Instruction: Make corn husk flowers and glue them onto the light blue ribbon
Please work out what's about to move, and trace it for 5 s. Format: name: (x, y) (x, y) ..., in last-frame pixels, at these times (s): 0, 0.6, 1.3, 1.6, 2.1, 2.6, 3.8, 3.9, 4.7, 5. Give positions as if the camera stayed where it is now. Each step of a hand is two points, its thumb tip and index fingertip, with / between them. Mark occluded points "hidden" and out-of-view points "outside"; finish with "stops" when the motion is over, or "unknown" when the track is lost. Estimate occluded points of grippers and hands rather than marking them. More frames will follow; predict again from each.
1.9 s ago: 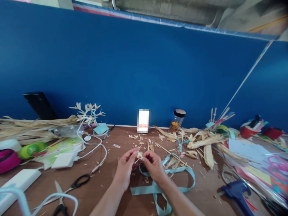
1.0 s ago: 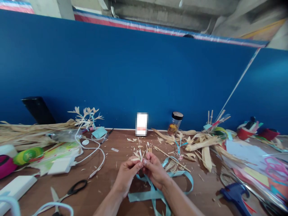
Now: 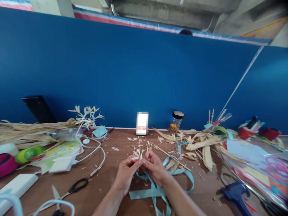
small corn husk flower: (139, 155) (140, 153) (141, 153) (141, 154) (138, 152) (141, 152) (145, 151) (145, 151) (146, 148) (141, 151)
left hand: (142, 161)/(143, 164) (139, 158)/(141, 159) (139, 159)/(140, 156) (139, 159)/(141, 156) (139, 159)/(141, 158) (139, 160)/(141, 158) (142, 166)/(145, 156) (143, 167)/(146, 155) (139, 159)/(142, 152) (139, 158)/(140, 155)
right hand: (144, 159)/(148, 158) (143, 159)/(144, 158) (142, 158)/(143, 160) (142, 159)/(141, 160) (142, 159)/(142, 157) (142, 159)/(142, 159) (145, 157)/(144, 159) (145, 157)/(144, 159) (146, 154)/(146, 155) (142, 157)/(142, 155)

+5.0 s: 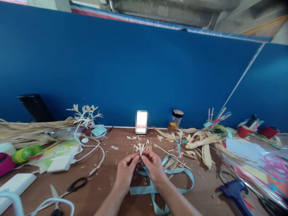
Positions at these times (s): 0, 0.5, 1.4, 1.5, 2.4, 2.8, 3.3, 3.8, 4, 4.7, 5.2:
right hand: (141, 156)/(141, 154) (142, 157)/(141, 155) (139, 160)/(140, 157) (139, 160)/(140, 157) (142, 156)/(142, 157) (142, 156)/(143, 156) (142, 156)/(144, 156) (143, 156)/(143, 156) (143, 154)/(142, 153) (240, 204)/(232, 196) outside/(199, 209)

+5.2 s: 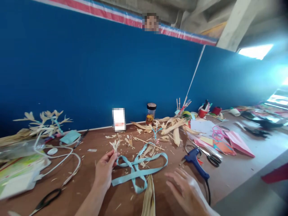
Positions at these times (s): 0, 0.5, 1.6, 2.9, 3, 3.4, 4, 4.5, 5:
blue hot glue gun: (194, 157) (194, 157) (202, 148) (138, 153) stops
left hand: (117, 154)/(115, 151) (118, 154)/(118, 153) (118, 154)/(117, 153) (119, 154)/(120, 158) stops
right hand: (171, 182)/(165, 177) (156, 186)/(150, 184) (202, 161)/(203, 151) (139, 161)/(139, 167) stops

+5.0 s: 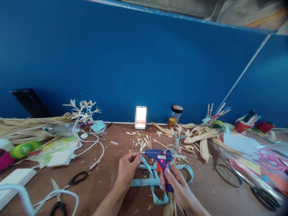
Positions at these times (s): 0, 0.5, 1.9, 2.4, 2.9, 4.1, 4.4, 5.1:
blue hot glue gun: (162, 158) (163, 157) (162, 158) (162, 158) (162, 158) (230, 178) (231, 180) (228, 178)
left hand: (141, 155)/(141, 158) (141, 155)/(142, 157) (141, 154)/(142, 157) (141, 154)/(142, 158) (141, 154)/(142, 159) (142, 155)/(140, 154) (142, 155)/(140, 154) (146, 158)/(146, 160)
right hand: (165, 168)/(162, 175) (166, 169)/(165, 175) (166, 168)/(164, 176) (166, 168)/(163, 174) (166, 168)/(163, 174) (239, 191)/(236, 176) (237, 196)/(235, 180) (152, 161)/(149, 159)

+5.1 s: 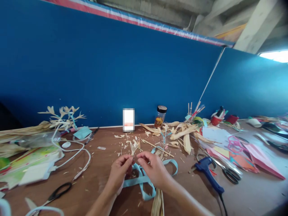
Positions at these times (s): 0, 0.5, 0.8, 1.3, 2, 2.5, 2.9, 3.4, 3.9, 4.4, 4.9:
small corn husk flower: (134, 149) (136, 150) (138, 151) (138, 153) (138, 154) (138, 154) (134, 152) (135, 151) (132, 152) stops
left hand: (134, 158)/(134, 160) (136, 158)/(135, 162) (138, 160)/(136, 164) (135, 160)/(136, 163) (136, 161)/(137, 165) (136, 161)/(136, 166) (134, 157)/(134, 160) stops
right hand: (139, 159)/(136, 158) (139, 152)/(138, 155) (139, 154)/(140, 159) (138, 156)/(140, 162) (138, 158)/(140, 162) (139, 158)/(141, 161) (137, 158)/(137, 159) (136, 159)/(138, 161) stops

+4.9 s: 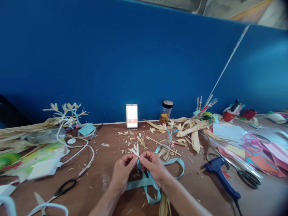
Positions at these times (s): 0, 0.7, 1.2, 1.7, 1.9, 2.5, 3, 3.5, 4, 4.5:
small corn husk flower: (135, 151) (135, 154) (140, 159) (143, 159) (143, 159) (143, 158) (125, 144) (115, 144) stops
left hand: (138, 158)/(137, 160) (138, 162)/(136, 167) (142, 166)/(142, 169) (144, 166)/(143, 171) (144, 164)/(142, 169) (144, 165)/(142, 169) (128, 151)/(128, 152) (119, 149)/(119, 149) stops
right hand: (139, 157)/(141, 162) (152, 150)/(149, 150) (146, 166)/(137, 161) (146, 164)/(138, 156) (145, 164)/(139, 157) (145, 163)/(140, 157) (152, 146)/(150, 146) (139, 137)/(140, 139) (141, 135)/(140, 136) (146, 131)/(146, 133)

